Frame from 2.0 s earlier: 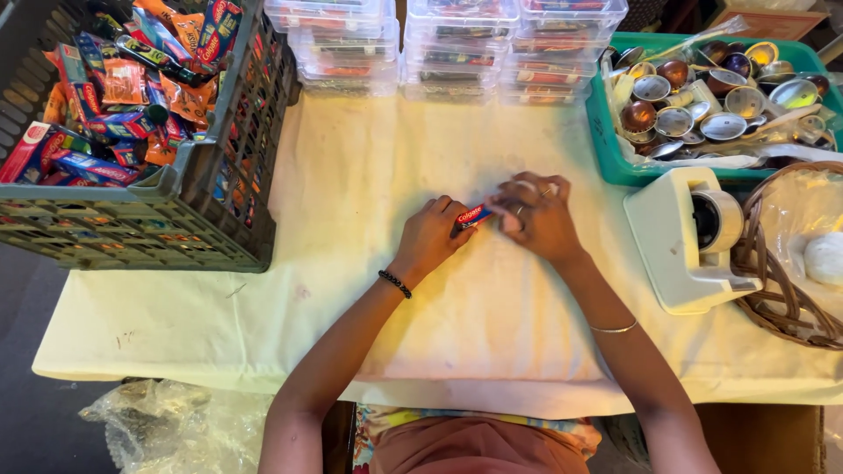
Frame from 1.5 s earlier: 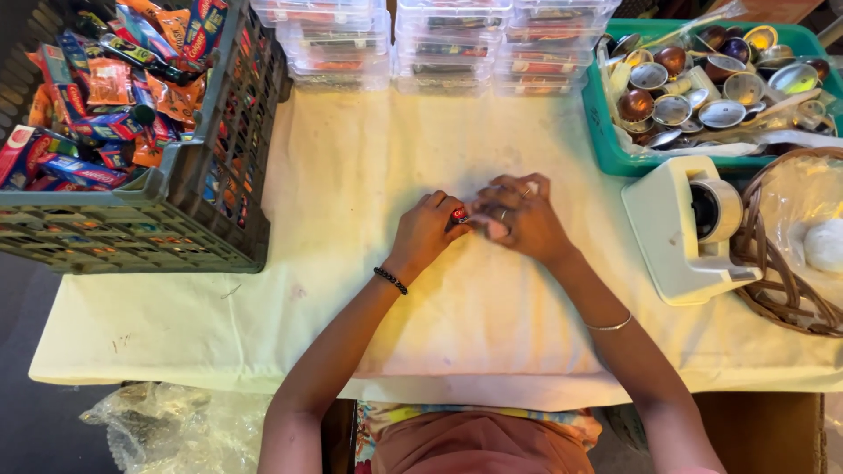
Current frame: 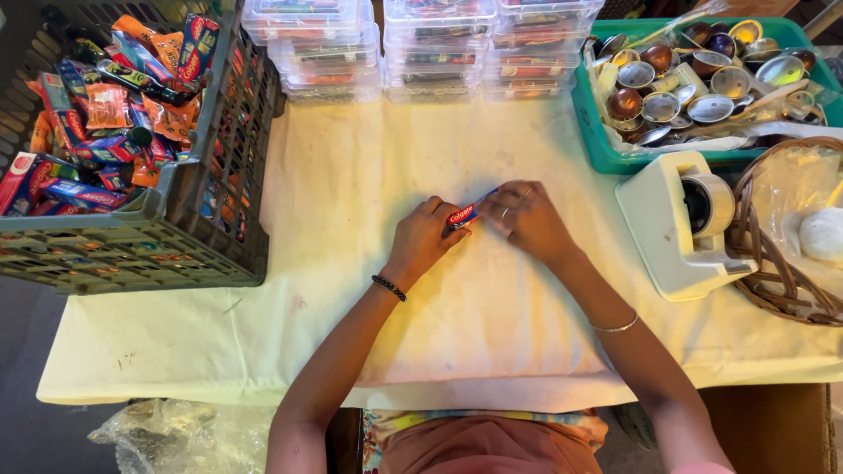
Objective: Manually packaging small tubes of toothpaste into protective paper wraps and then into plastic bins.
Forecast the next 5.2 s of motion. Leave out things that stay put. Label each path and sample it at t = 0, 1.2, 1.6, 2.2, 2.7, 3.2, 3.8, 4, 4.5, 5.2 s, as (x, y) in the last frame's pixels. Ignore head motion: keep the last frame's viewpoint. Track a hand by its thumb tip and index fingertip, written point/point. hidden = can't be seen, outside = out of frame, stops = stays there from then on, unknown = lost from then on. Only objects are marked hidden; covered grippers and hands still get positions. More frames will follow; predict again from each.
small red and blue Colgate toothpaste box: (476, 209) (485, 212) stops
small folded pink paper piece: (494, 219) (538, 190) (511, 204) (489, 218) (485, 220) (481, 227) (488, 221) (495, 215) (484, 220) (502, 205)
left hand: (470, 233)/(458, 215) (469, 234)/(462, 218) (474, 243)/(469, 219) (473, 243)/(459, 202) (473, 243)/(463, 207) (473, 243)/(463, 205) (475, 244)/(465, 207) (474, 244)/(463, 207) (473, 244)/(463, 207) (472, 244)/(462, 197)
right hand: (493, 221)/(481, 207) (521, 187)/(528, 177) (495, 205)/(501, 194) (475, 218)/(479, 210) (471, 221)/(476, 211) (471, 227)/(476, 217) (477, 218)/(482, 210) (480, 216)/(484, 208) (473, 222)/(476, 212) (482, 211)/(487, 205)

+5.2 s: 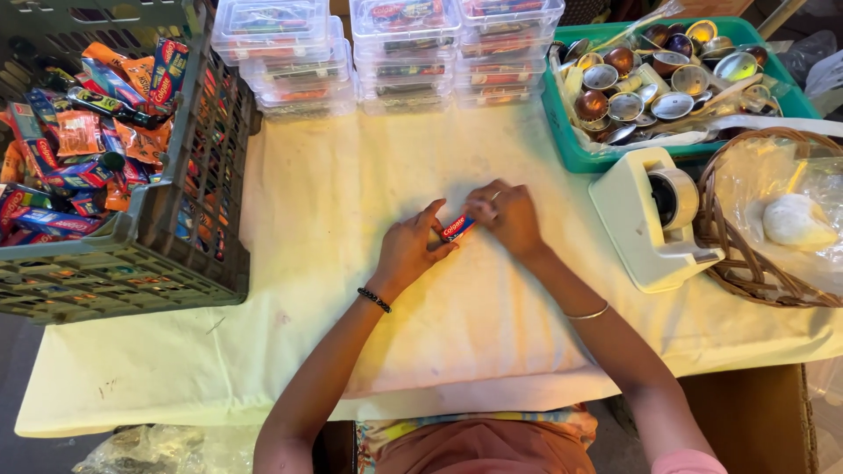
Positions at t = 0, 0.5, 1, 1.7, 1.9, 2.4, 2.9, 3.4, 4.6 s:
small folded pink paper piece: (482, 208) (464, 227) (461, 231) (476, 222) (500, 200) (511, 190) (479, 220) (498, 196) (488, 213)
left hand: (456, 248)/(442, 202) (454, 247)/(443, 200) (456, 248)/(445, 202) (455, 248)/(445, 203) (457, 247)/(447, 203) (455, 241)/(444, 222) (455, 248)/(447, 228) (453, 240)/(438, 229) (456, 244)/(449, 231)
right hand: (463, 215)/(467, 208) (450, 228)/(454, 221) (455, 226)/(456, 223) (458, 230)/(462, 222) (480, 202)/(486, 194) (491, 194)/(496, 187) (471, 214)/(465, 206) (507, 179)/(501, 177) (475, 218)/(469, 208)

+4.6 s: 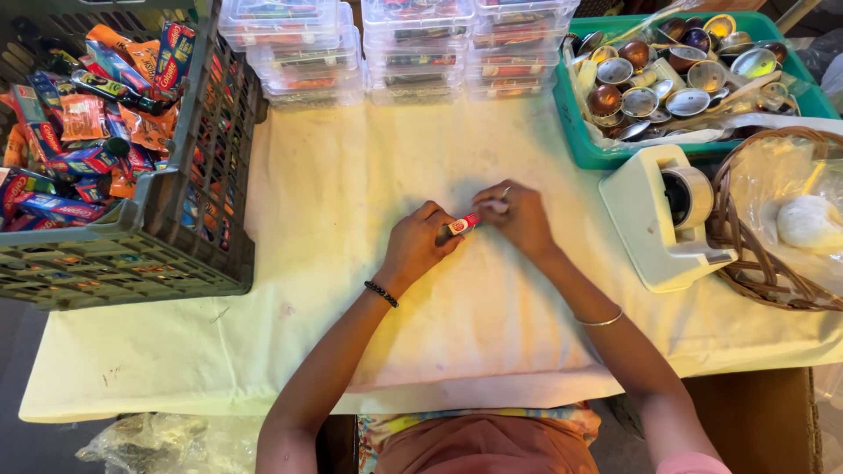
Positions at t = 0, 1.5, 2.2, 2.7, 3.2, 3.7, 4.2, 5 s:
small folded pink paper piece: (493, 208) (496, 206) (510, 197) (503, 197) (471, 220) (482, 212) stops
right hand: (479, 214)/(474, 203) (480, 210)/(478, 201) (496, 196)/(495, 188) (486, 201)/(486, 193) (467, 218)/(464, 208) (473, 212)/(469, 203) stops

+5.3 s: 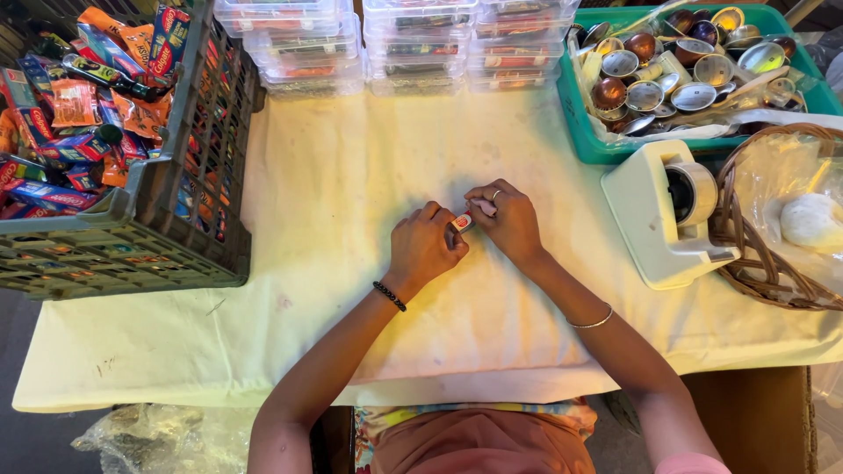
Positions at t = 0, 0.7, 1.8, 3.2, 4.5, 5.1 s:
small red and blue Colgate toothpaste box: (474, 215) (474, 215) (474, 215) (475, 216) (480, 204) (468, 191)
small folded pink paper piece: (483, 207) (484, 207) (485, 206) (486, 206) (489, 224) (481, 216)
left hand: (456, 238)/(451, 223) (454, 238)/(450, 227) (455, 237)/(450, 226) (444, 233)/(452, 222) (458, 228)/(452, 214) (463, 217)/(450, 196)
right hand: (475, 206)/(470, 197) (475, 206)/(470, 198) (475, 207)/(470, 197) (476, 205)/(471, 195) (475, 223)/(466, 217) (470, 212)/(465, 199)

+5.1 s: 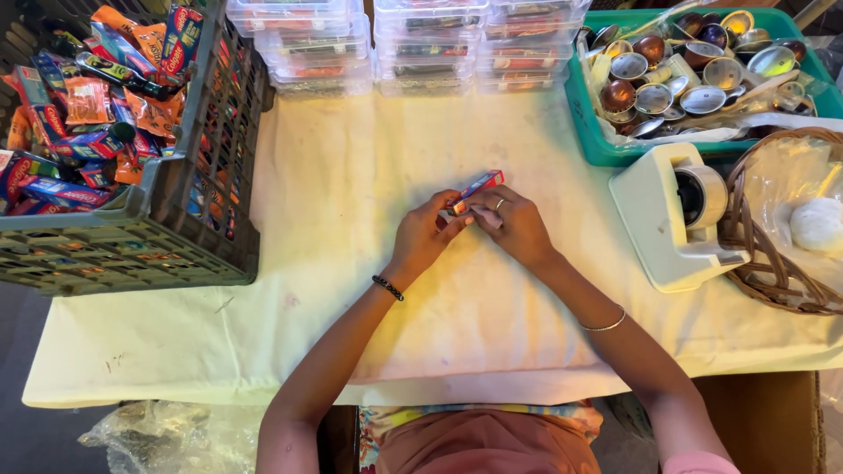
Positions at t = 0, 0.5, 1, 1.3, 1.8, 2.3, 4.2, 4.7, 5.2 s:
small red and blue Colgate toothpaste box: (474, 192) (469, 190) (478, 208) (475, 200) (476, 198) (471, 200) (443, 229) (424, 238) (496, 171)
small folded pink paper piece: (487, 217) (484, 222) (497, 205) (484, 222) (486, 221) (495, 204) (467, 197) (430, 247) hidden
left hand: (469, 218)/(456, 197) (454, 219)/(460, 195) (465, 228)/(463, 201) (462, 231)/(455, 210) (447, 220)/(457, 208) (442, 216)/(458, 195) unknown
right hand: (477, 213)/(472, 200) (471, 222)/(468, 205) (493, 199)/(487, 188) (474, 216)/(468, 205) (480, 212)/(471, 204) (492, 200)/(487, 182) (481, 211)/(471, 184) (445, 264)/(415, 242) (510, 191)/(485, 167)

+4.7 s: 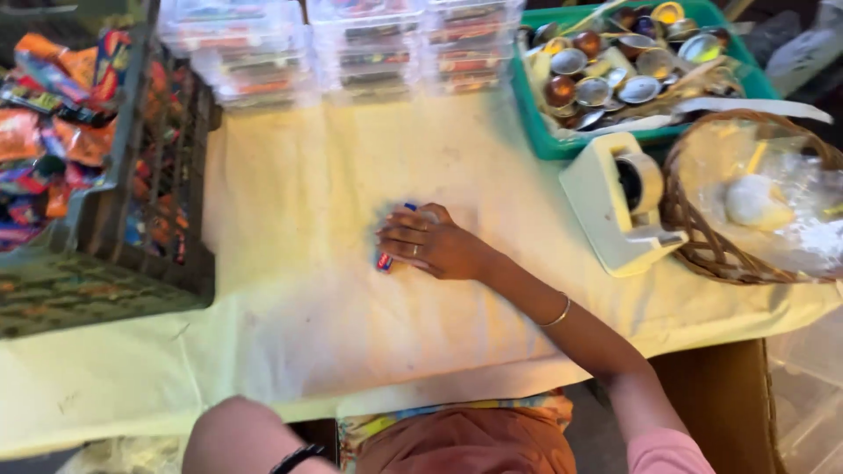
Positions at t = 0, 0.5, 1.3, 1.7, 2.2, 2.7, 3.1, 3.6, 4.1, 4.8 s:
small red and blue Colgate toothpaste box: (396, 237) (467, 168) (436, 193) (436, 195) (440, 198) (442, 197) (442, 190) (436, 195) (434, 195) (439, 183)
small folded pink paper piece: (402, 246) hidden hidden hidden (461, 169) (477, 163) (439, 184) (448, 180) (460, 175) (427, 197)
right hand: (418, 263)/(387, 242) (481, 187)/(455, 165) (445, 227)/(413, 205) (468, 217)/(437, 189) (478, 209)/(443, 177) (483, 208)/(457, 168) (467, 224)/(427, 189) (471, 221)/(433, 185) (480, 216)/(447, 178) (461, 228)/(423, 197)

